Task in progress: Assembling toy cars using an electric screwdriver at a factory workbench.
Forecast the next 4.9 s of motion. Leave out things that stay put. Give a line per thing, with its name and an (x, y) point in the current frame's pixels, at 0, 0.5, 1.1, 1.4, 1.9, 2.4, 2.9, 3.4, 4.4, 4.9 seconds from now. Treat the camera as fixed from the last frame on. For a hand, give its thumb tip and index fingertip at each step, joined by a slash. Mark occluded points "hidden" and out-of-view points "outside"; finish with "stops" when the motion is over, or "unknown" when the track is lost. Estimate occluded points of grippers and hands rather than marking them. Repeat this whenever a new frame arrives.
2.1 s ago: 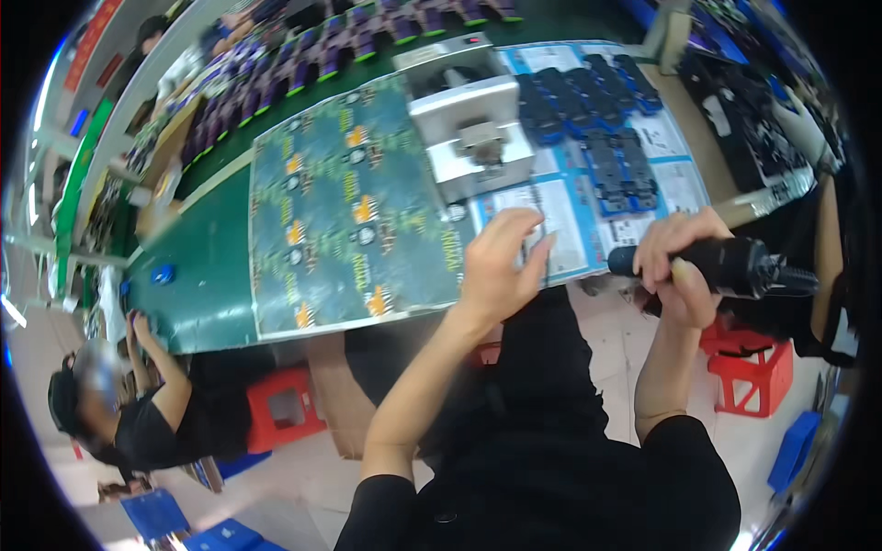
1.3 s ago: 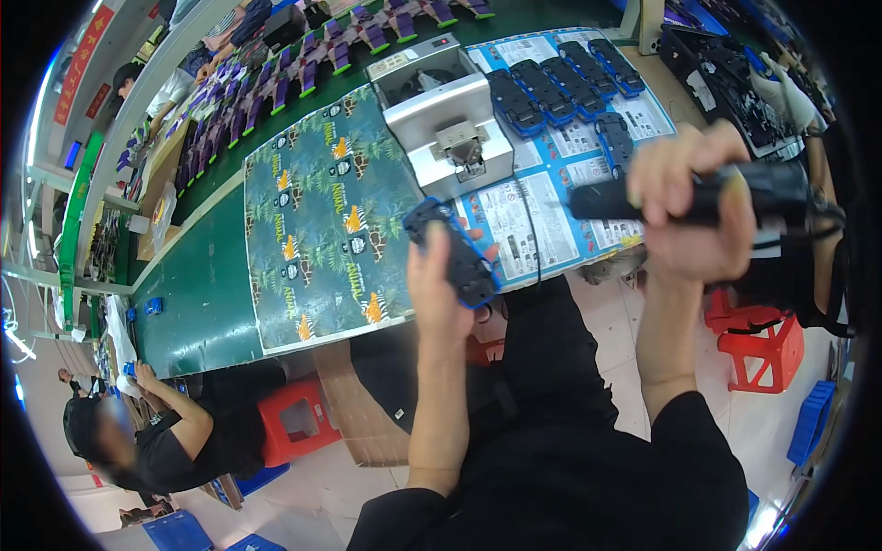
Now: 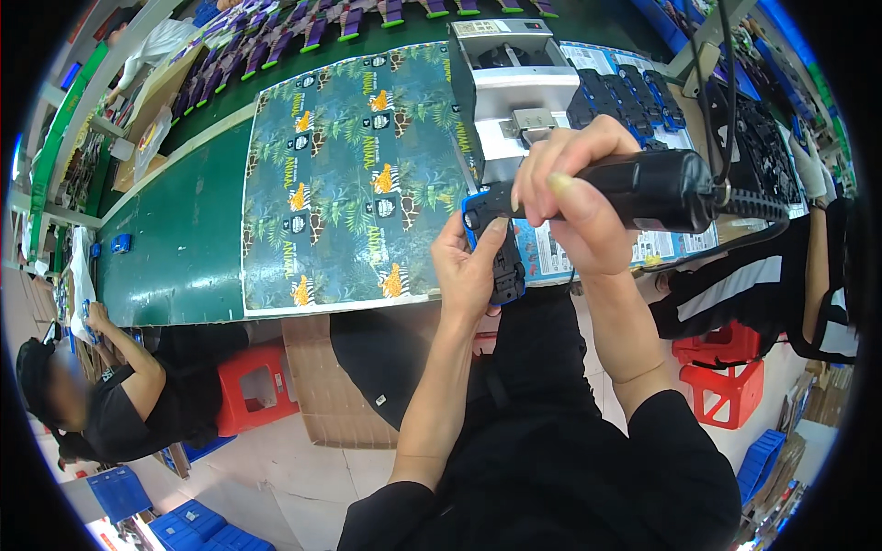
black electric screwdriver: (613, 191) (627, 200) (648, 102) (591, 64) (622, 207) (595, 229) (607, 230) (670, 204) (681, 220) (741, 285)
blue toy car with black underside: (496, 249) (503, 252) (462, 231) (464, 229) (457, 229) (456, 220) (462, 223) (430, 226) (128, 243) (128, 243)
blue toy car with black underside: (656, 146) (656, 146) (656, 146) (656, 146) (656, 146) (656, 146) (656, 146) (656, 146) (656, 146) (664, 192)
left hand: (502, 220)/(500, 208) (504, 222)/(499, 206) (462, 217)/(444, 187) (466, 219)/(443, 185) (475, 215)/(452, 184) (477, 211)/(456, 182) (472, 209)/(457, 183) (388, 185)/(437, 164) (552, 236)/(554, 209) (663, 177)/(631, 163)
right hand: (570, 179)/(568, 168) (588, 201)/(586, 180) (605, 73)/(603, 75) (535, 43)/(549, 81) (617, 212)/(586, 199) (563, 274)/(554, 227) (560, 269)/(556, 225) (642, 189)/(642, 184) (660, 212)/(661, 207) (714, 292)/(713, 274)

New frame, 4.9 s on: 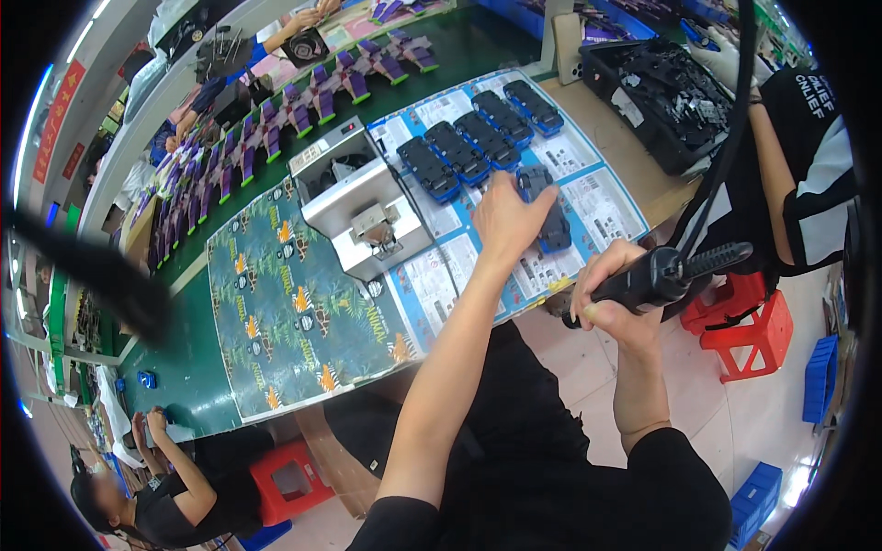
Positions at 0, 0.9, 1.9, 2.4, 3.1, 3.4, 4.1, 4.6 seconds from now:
black electric screwdriver: (631, 285) (356, 204) (339, 324) (343, 326) (368, 189) (329, 172) (359, 306) (380, 330)
blue toy car with black underside: (544, 208) (356, 343) (346, 346) (353, 345) (348, 325) (352, 321) (342, 318) (348, 324)
left hand: (546, 190)/(513, 191) (363, 302)/(373, 297) (370, 303)/(373, 294) (370, 304)/(370, 296) (354, 314)/(334, 295) (360, 311)/(335, 291) (363, 303)/(335, 279) (374, 309)/(355, 286)
right hand: (585, 314)/(591, 288) (306, 208)/(324, 209) (312, 332)/(323, 307) (306, 347)/(323, 314) (320, 194)/(338, 197) (284, 199)/(318, 216) (335, 328)/(348, 312) (363, 366)/(373, 333)

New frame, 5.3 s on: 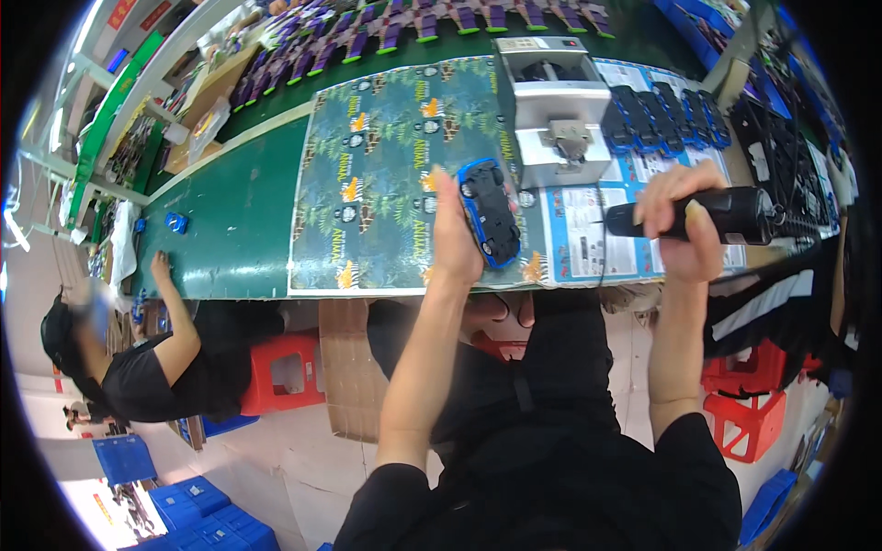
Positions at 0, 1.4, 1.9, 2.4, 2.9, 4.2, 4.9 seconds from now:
black electric screwdriver: (696, 216) (708, 220) (714, 212) (684, 114) (622, 105) (626, 184) (642, 180)
blue toy car with black underside: (489, 214) (195, 219) stops
blue toy car with black underside: (616, 123) (611, 126) (647, 109) (472, 229) (498, 231) (523, 240) (525, 244)
left hand: (464, 180)/(495, 171) (612, 139)/(590, 98) (644, 117)/(635, 73) (431, 205)/(453, 194) (496, 208)/(498, 200) (534, 223)/(530, 208) (540, 229)/(535, 215)
right hand: (697, 214)/(680, 195) (666, 207)/(681, 201) (679, 194)/(690, 191) (642, 89)/(646, 97) (588, 76)/(596, 105) (594, 178)/(594, 163) (608, 192)/(595, 156)

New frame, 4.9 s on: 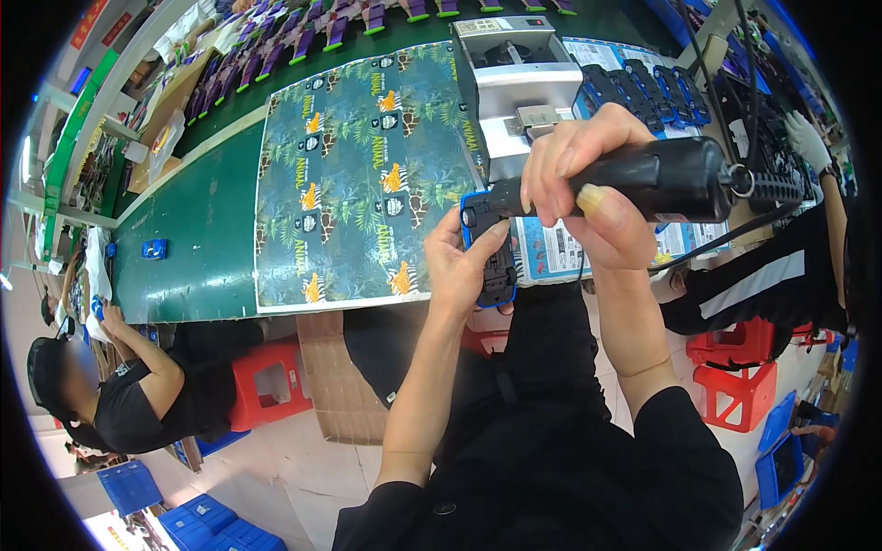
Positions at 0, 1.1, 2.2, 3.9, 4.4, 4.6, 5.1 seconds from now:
black electric screwdriver: (623, 183) (625, 267) (664, 104) (601, 202) (590, 227) (592, 226) (634, 239)
blue toy car with black underside: (491, 248) (453, 230) (459, 232) (463, 252) (456, 249) (452, 247) (446, 248)
left hand: (506, 228)/(500, 212) (472, 222)/(449, 187) (468, 228)/(456, 192) (494, 233)/(489, 214) (504, 240)/(501, 218) (507, 243)/(504, 221) (485, 220)/(478, 199)
right hand: (582, 200)/(565, 154) (662, 373)/(620, 284) (765, 121)/(731, 89) (619, 204)/(584, 168) (572, 287)/(560, 213) (597, 314)/(575, 231) (713, 316)/(655, 227)

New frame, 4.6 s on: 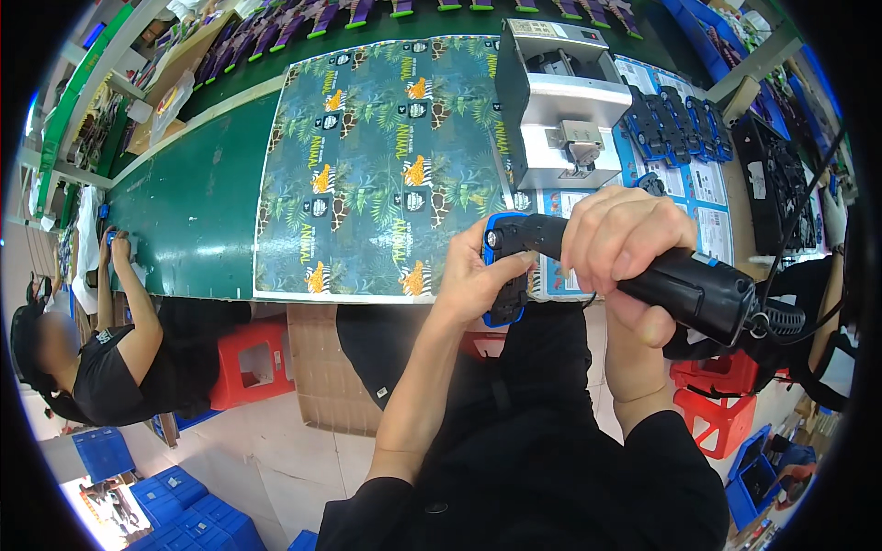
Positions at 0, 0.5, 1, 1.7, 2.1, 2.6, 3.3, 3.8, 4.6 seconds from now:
black electric screwdriver: (648, 269) (683, 288) (643, 334) (624, 322) (616, 320) (650, 260) (642, 251) (718, 317) (775, 352)
blue toy car with black underside: (506, 269) (494, 267) (485, 261) (479, 255) (478, 255) (456, 209) (84, 229) (84, 229) hidden
blue toy car with black underside: (652, 187) (652, 187) (652, 187) (652, 187) (652, 187) (652, 187) (652, 187) (652, 187) (674, 265)
left hand: (530, 256)/(529, 233) (512, 231)/(506, 207) (503, 221)/(492, 193) (511, 219)/(498, 204) (499, 205)/(494, 195) (471, 235)/(445, 168) (243, 227)/(198, 219) (442, 260)/(426, 234) (628, 241)/(610, 216)
right hand: (640, 355)/(628, 270) (738, 368)/(703, 279) (643, 414)/(625, 329) (617, 407)/(598, 342) (612, 417)/(597, 339) (585, 260)/(603, 252) (628, 235)/(626, 224) (713, 333)/(701, 294) (763, 371)/(761, 337)

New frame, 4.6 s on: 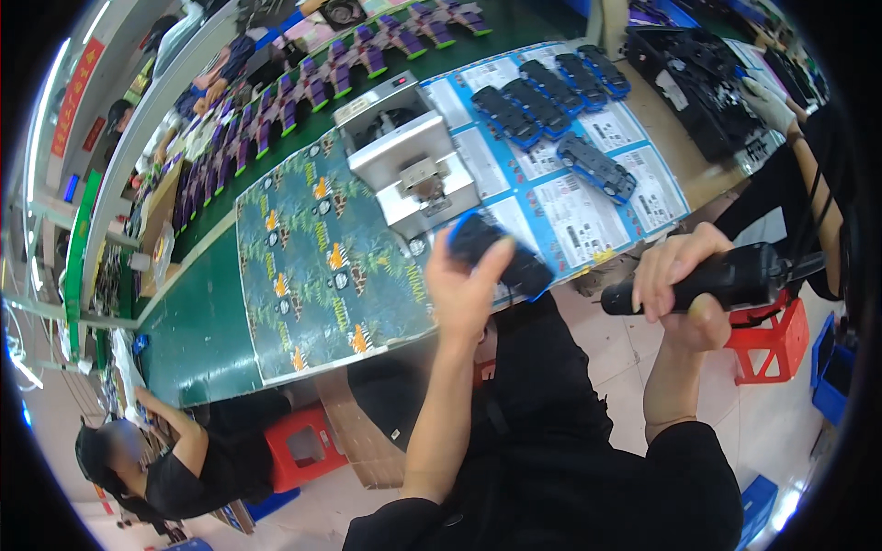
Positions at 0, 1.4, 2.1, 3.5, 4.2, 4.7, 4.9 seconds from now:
black electric screwdriver: (703, 281) (455, 210) (441, 285) (400, 141) (417, 283) (417, 296) (416, 296)
blue toy car with black underside: (500, 255) (436, 303) (436, 304) (391, 289) stops
left hand: (503, 242)/(480, 227) (434, 272)/(433, 265) (435, 273)/(432, 264) (395, 281)/(371, 253) (397, 280)/(376, 258) (397, 275)/(381, 258) (396, 272)/(381, 255)
right hand: (686, 314)/(675, 272) (479, 159)/(453, 175) (416, 308)/(432, 271) (352, 147)/(375, 151) (373, 321)/(393, 296) (389, 348)/(390, 305) (388, 340)/(395, 298)

